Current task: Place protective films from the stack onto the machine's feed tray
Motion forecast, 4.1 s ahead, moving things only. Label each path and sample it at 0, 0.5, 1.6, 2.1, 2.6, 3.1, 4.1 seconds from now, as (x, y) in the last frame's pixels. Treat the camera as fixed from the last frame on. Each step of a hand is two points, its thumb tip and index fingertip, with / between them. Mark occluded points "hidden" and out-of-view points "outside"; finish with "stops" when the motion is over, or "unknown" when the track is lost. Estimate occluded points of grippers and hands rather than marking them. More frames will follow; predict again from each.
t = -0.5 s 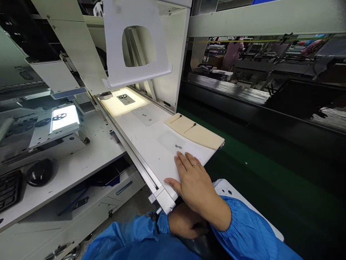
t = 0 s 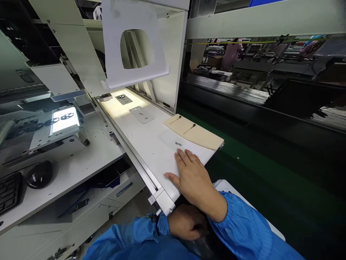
right hand: (164, 171)/(175, 152) (212, 203)/(206, 189) (247, 225)/(240, 208) (244, 224)/(239, 206) (242, 222)/(237, 203) (238, 218)/(235, 202) (234, 219)/(233, 200)

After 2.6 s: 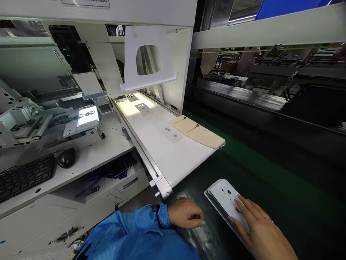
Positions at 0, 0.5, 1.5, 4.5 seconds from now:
clear printed protective film: (235, 206) (235, 206) (235, 206) (236, 187)
right hand: (235, 215)/(234, 200) (233, 214)/(233, 201) (229, 215)/(232, 199) (255, 201)/(249, 192)

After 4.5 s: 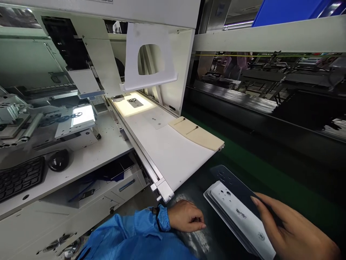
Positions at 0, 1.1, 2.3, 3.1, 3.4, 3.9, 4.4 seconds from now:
clear printed protective film: (241, 191) (180, 147) (169, 129) stops
right hand: (257, 204)/(249, 194) (166, 171)/(175, 154) (209, 192)/(206, 184) (236, 221)/(237, 204) (233, 219)/(233, 205) (235, 221)/(234, 206) (238, 224)/(234, 209)

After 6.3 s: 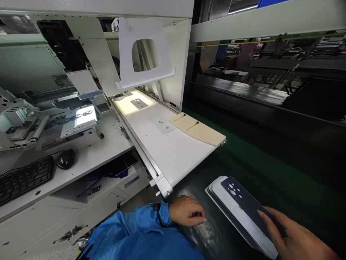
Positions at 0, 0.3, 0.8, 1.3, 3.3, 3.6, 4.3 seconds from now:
clear printed protective film: hidden (247, 203) (248, 203) (248, 203) (236, 180) (183, 147) (176, 139)

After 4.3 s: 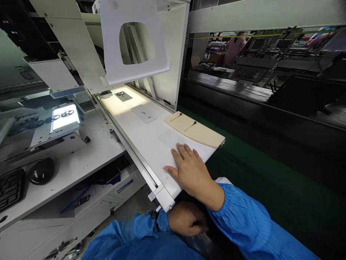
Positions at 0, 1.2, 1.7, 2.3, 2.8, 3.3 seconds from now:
clear printed protective film: (176, 144) (174, 138) (174, 137) (170, 134) stops
right hand: (164, 165)/(172, 149) (172, 171)/(177, 152) (169, 170)/(176, 151) (215, 194)/(209, 179) (231, 209)/(235, 196) (234, 210)/(232, 197)

